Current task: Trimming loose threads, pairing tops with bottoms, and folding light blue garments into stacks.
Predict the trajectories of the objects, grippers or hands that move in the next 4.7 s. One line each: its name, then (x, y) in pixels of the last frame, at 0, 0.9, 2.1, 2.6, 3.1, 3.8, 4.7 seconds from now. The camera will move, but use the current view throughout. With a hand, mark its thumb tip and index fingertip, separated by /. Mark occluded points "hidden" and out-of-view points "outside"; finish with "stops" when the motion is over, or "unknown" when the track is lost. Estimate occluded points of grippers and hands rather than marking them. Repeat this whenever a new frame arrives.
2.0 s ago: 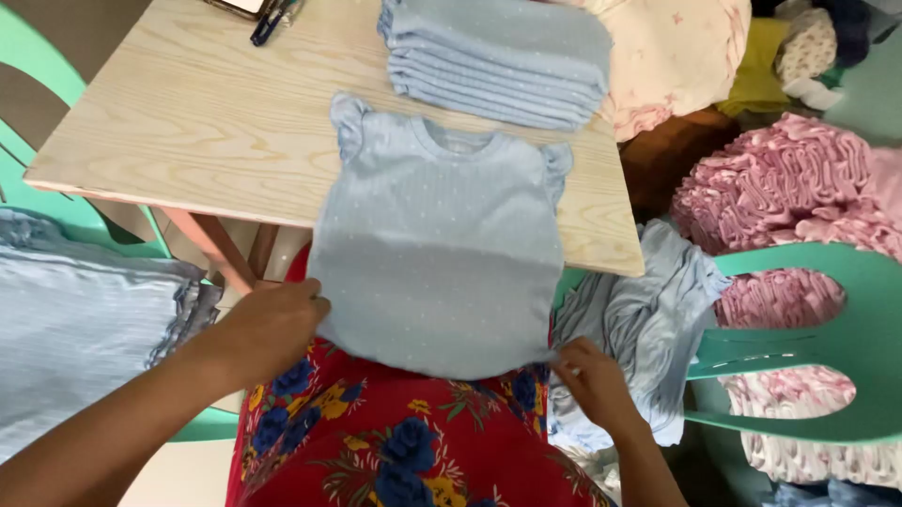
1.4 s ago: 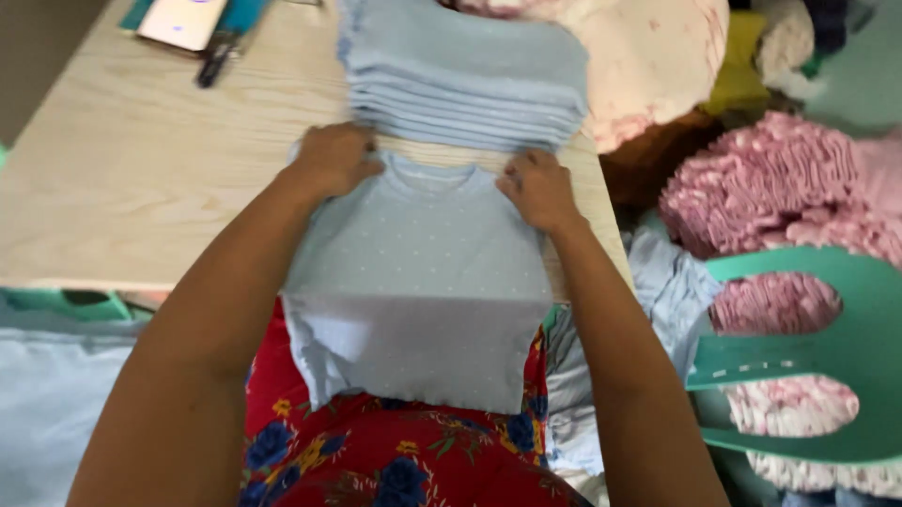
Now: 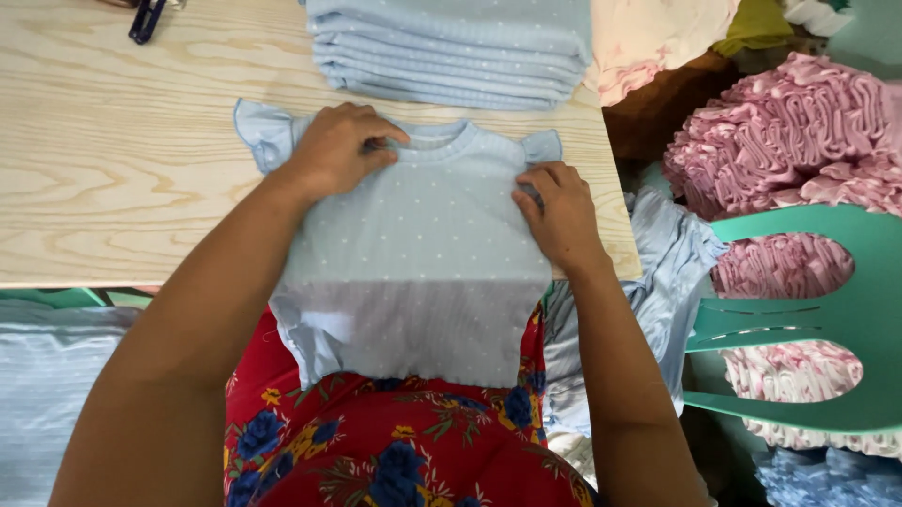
light blue dotted ruffle-sleeve top: (411, 256) (414, 260) (402, 265) (405, 274) (416, 254) (418, 258) (391, 239)
dark thread snips: (147, 20) (147, 20) (147, 20) (152, 3) (488, 147) (466, 173) outside
left hand: (391, 160)/(401, 143) (407, 155)/(396, 156) (401, 142)/(402, 150) (380, 137)/(386, 135) (388, 135)/(382, 146) (396, 135)/(396, 138) outside
right hand: (514, 195)/(520, 183) (455, 178)/(453, 174) (151, 33)/(133, 24) outside (491, 147)/(467, 113) (442, 176)/(444, 165) outside

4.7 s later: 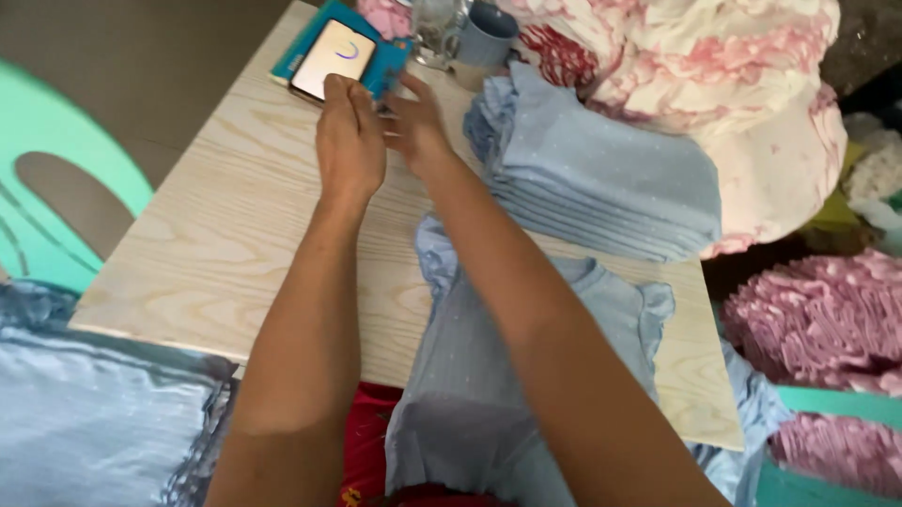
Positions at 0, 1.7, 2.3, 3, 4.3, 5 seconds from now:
left hand: (354, 90)/(361, 97) (433, 316)/(431, 316) outside outside outside outside
right hand: (382, 91)/(394, 74) outside outside outside outside outside

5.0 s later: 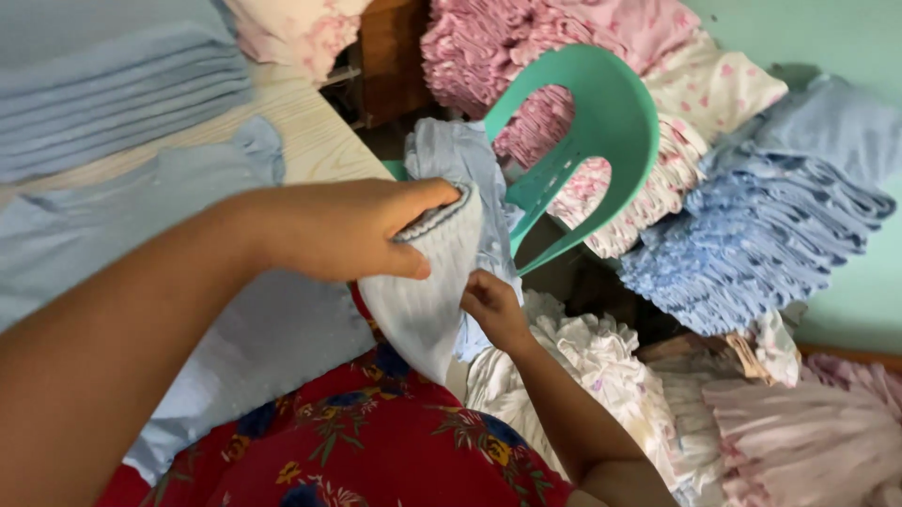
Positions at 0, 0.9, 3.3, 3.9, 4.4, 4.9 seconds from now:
light blue dotted pants: (430, 289) (441, 250) outside outside outside outside
left hand: (401, 259)/(431, 208) (334, 198)/(435, 167) unknown
right hand: (459, 291)/(463, 283) (544, 187)/(537, 178) (308, 123)/(308, 121) (221, 173)/(235, 168) outside outside

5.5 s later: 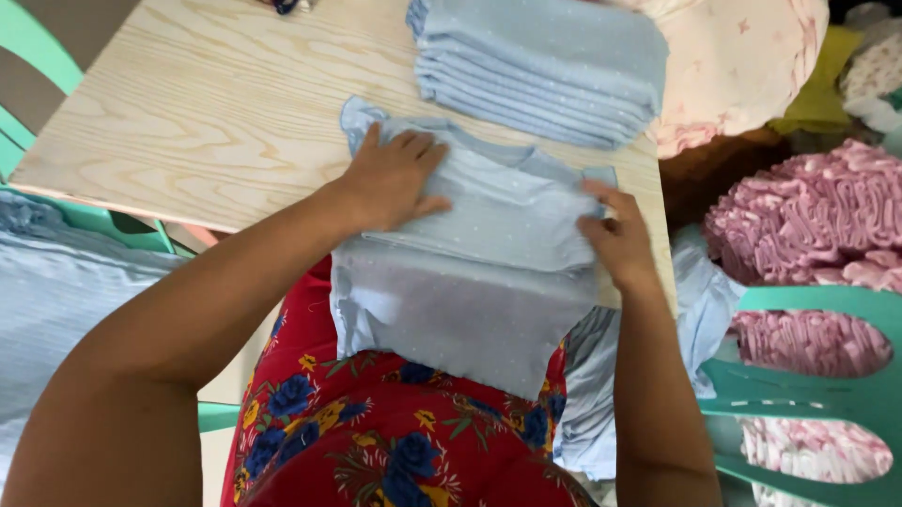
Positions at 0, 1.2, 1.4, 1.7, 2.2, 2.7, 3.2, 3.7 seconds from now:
light blue dotted ruffle-sleeve top: (465, 275) (462, 282) (461, 298) (493, 194) (489, 197) stops
light blue dotted pants: (493, 211) (468, 220) (468, 220) hidden hidden hidden hidden hidden
light blue dotted ruffle-sleeve top: (56, 296) (56, 296) (56, 296) (56, 296) (56, 296) (56, 296) outside outside
left hand: (445, 202)/(443, 152) (295, 390)/(286, 397) (270, 382)/(247, 396) (353, 158)/(365, 116) (306, 181)/(307, 144) (128, 334)/(125, 332) (95, 310)/(101, 311) (255, 337)/(253, 320)
right hand: (583, 221)/(584, 186) (561, 439)/(559, 433) (624, 428)/(618, 419) (645, 227)/(642, 196) (595, 230)/(609, 201) (619, 227)/(619, 222) (624, 231)/(626, 222) (391, 357)/(375, 320)

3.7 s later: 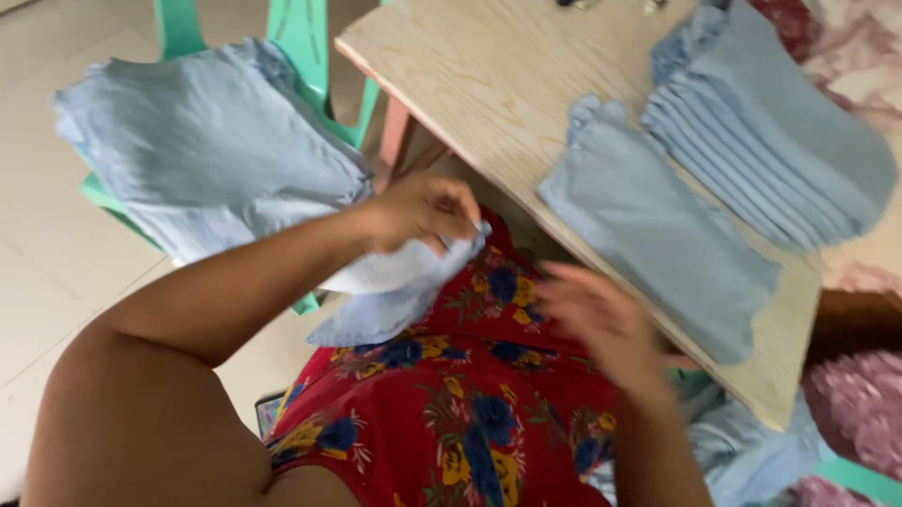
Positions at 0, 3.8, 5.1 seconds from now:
light blue dotted ruffle-sleeve top: (381, 282) (644, 317) (645, 287)
left hand: (470, 232)/(473, 219) (484, 248)/(508, 278) (619, 171)/(622, 165)
right hand: (564, 306)/(561, 270) outside (885, 414)/(878, 398)

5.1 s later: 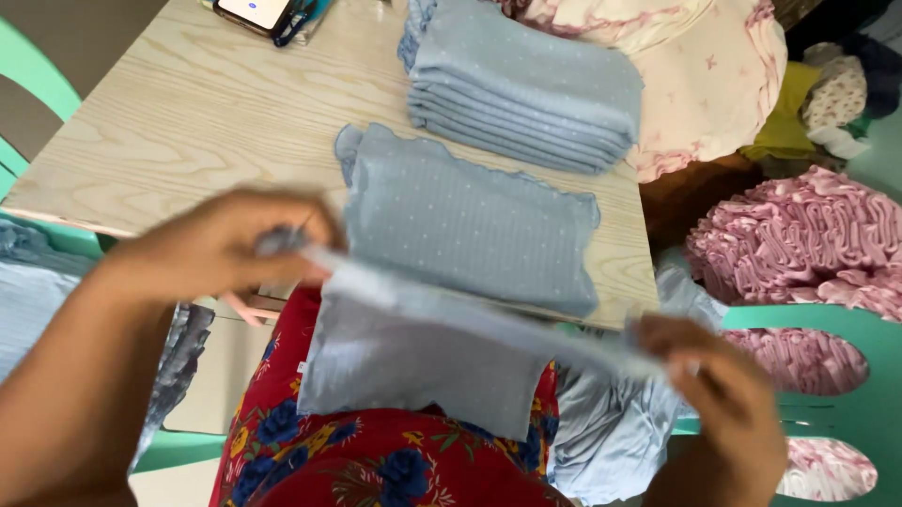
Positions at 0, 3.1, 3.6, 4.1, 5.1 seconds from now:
light blue dotted ruffle-sleeve top: (437, 345) (440, 261) stops
light blue dotted pants: hidden (680, 381) (739, 398) outside (819, 391)
right hand: (668, 363)/(659, 350) (711, 362)/(726, 345) (820, 340)/(838, 345) outside outside

